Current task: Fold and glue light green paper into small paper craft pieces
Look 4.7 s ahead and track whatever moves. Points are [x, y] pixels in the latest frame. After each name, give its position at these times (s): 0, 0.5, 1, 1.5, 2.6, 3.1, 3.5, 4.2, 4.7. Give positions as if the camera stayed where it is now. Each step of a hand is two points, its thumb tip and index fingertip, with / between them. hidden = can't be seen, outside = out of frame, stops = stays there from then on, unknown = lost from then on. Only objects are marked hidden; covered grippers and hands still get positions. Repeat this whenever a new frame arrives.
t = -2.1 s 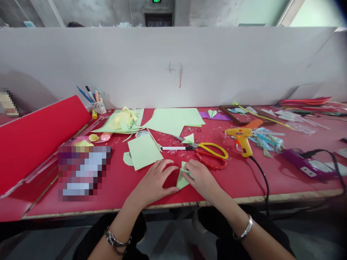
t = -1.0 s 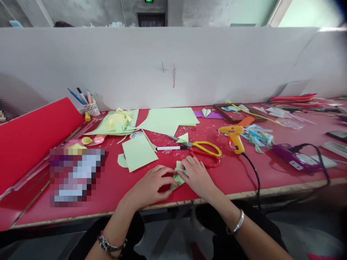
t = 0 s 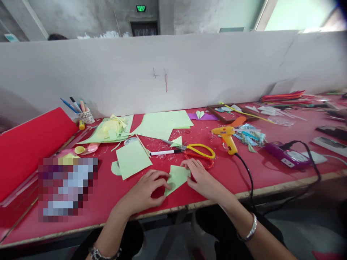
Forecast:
light green folded paper triangle: [177, 179] [174, 179] [176, 173] [174, 172] [174, 183] [172, 177] [173, 179] stops
left hand: [163, 196]/[170, 192] [176, 191]/[173, 179] [174, 183]/[173, 182] [168, 179]/[168, 183] [164, 182]/[169, 182] [167, 195]/[168, 189] [169, 193]/[168, 193] [164, 186]/[166, 177] [160, 187]/[167, 180]
right hand: [192, 178]/[181, 170] [184, 186]/[180, 178] [182, 180]/[180, 180] [178, 180]/[177, 181] [177, 186]/[174, 183] [174, 190]/[172, 190] [178, 188]/[175, 192] [175, 184]/[177, 185] [179, 185]/[174, 180]

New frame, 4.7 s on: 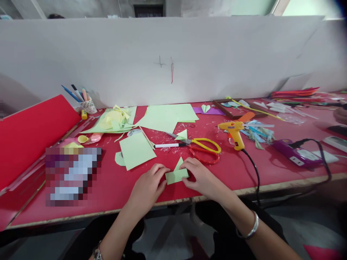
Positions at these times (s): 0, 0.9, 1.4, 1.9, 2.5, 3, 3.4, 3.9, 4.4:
light green folded paper triangle: [177, 173] [178, 175] [177, 175] [177, 177] [176, 177] [174, 176] [184, 173] [188, 174] [187, 183]
left hand: [164, 179]/[171, 172] [174, 185]/[169, 187] [169, 184]/[173, 177] [164, 187]/[172, 176] [168, 189]/[169, 178] [171, 167]/[167, 153] [178, 165]/[178, 159] [179, 166]/[181, 163] [182, 165]/[181, 175]
right hand: [184, 178]/[179, 172] [181, 182]/[183, 182] [179, 182]/[179, 177] [188, 181]/[179, 171] [183, 184]/[179, 177] [187, 171]/[178, 174] [190, 163]/[186, 160] [190, 161]/[195, 172] [185, 163]/[192, 175]

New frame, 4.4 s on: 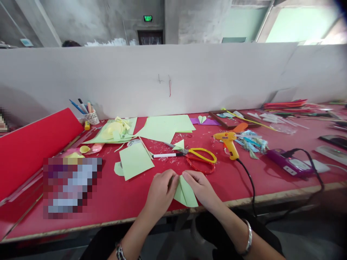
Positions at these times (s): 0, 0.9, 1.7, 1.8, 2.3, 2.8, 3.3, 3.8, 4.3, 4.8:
light green folded paper triangle: [183, 192] [176, 186] [169, 186] [167, 186] [172, 182] [172, 182] [168, 180] [164, 179] [155, 173] [158, 175]
light green paper strip: hidden hidden hidden hidden hidden hidden hidden [179, 184] [180, 177] [183, 175]
left hand: [178, 174]/[177, 184] [169, 168]/[170, 176] [98, 164]/[97, 152] [123, 167]/[127, 156] [167, 175]/[167, 182] [164, 174]/[164, 182] [164, 172]/[164, 178] [170, 173]/[169, 184] [161, 169]/[159, 187] [171, 176]/[171, 182]
right hand: [181, 172]/[188, 185] [180, 173]/[186, 185] [179, 174]/[186, 186] [178, 174]/[186, 186] [181, 174]/[189, 185] [182, 173]/[190, 184] [180, 175]/[188, 185] [179, 175]/[186, 188] [180, 174]/[183, 185] [181, 172]/[181, 182]

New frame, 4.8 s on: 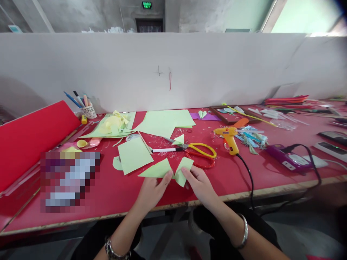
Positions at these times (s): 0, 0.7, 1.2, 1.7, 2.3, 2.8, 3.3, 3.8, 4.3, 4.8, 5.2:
light green folded paper triangle: [158, 170] [157, 169] [153, 165] [162, 160] [161, 161] [168, 166] [167, 172] [165, 177] [163, 177] [173, 183] [174, 182]
light green paper strip: [183, 170] [178, 163] [182, 160] [182, 157] [181, 127] [178, 130] stops
left hand: [170, 171]/[171, 177] [175, 176]/[171, 191] [167, 173]/[165, 180] [171, 175]/[166, 186] [168, 177]/[161, 187] [172, 182]/[171, 183] [174, 181]/[158, 153] [164, 181]/[157, 156] [164, 172]/[167, 160] [166, 182]/[173, 181] [176, 200]/[177, 186]
right hand: [181, 167]/[180, 177] [177, 171]/[181, 188] [181, 166]/[183, 178] [179, 165]/[178, 164] [184, 126]/[183, 129] [174, 168]/[176, 179] [170, 179]/[179, 183] [175, 176]/[181, 184] [179, 181]/[169, 172] [182, 185]/[178, 188] [182, 186]/[179, 187]

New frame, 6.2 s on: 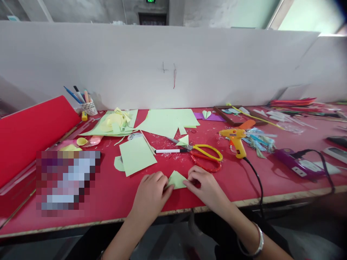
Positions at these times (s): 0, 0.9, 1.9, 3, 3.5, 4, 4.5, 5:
light green folded paper triangle: [177, 181] [176, 181] [177, 179] [179, 180] [176, 180] [178, 177] [180, 183] [181, 188]
left hand: [171, 183]/[166, 189] [168, 178]/[161, 186] [166, 186]/[174, 177] [164, 186]/[174, 177] [175, 190]/[173, 176] [177, 186]/[177, 169] [177, 182]/[178, 182] [178, 181]/[176, 192]
right hand: [186, 180]/[193, 187] [184, 176]/[191, 184] [182, 181]/[177, 175] [198, 184]/[195, 187] [188, 185]/[180, 178] [190, 179]/[185, 176] [197, 168]/[193, 168] [190, 173]/[188, 177]

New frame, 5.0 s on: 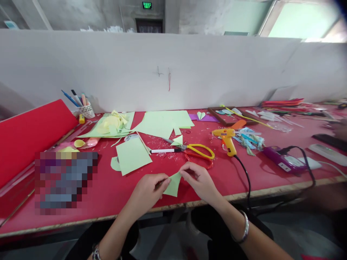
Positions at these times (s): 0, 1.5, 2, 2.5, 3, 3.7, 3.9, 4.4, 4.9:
left hand: [170, 178]/[169, 189] [62, 189]/[57, 173] [62, 190]/[57, 173] [64, 184]/[55, 168] [180, 182]/[179, 177] [169, 177]/[168, 182] [165, 174]/[163, 180] [151, 163]/[153, 163] [176, 177]/[174, 182]
right hand: [181, 171]/[180, 175] [179, 174]/[181, 180] [180, 176]/[182, 182] [178, 176]/[180, 182] [178, 175]/[182, 182] [178, 175]/[182, 180] [179, 172]/[184, 178] [183, 168]/[186, 173] [182, 175]/[178, 178]

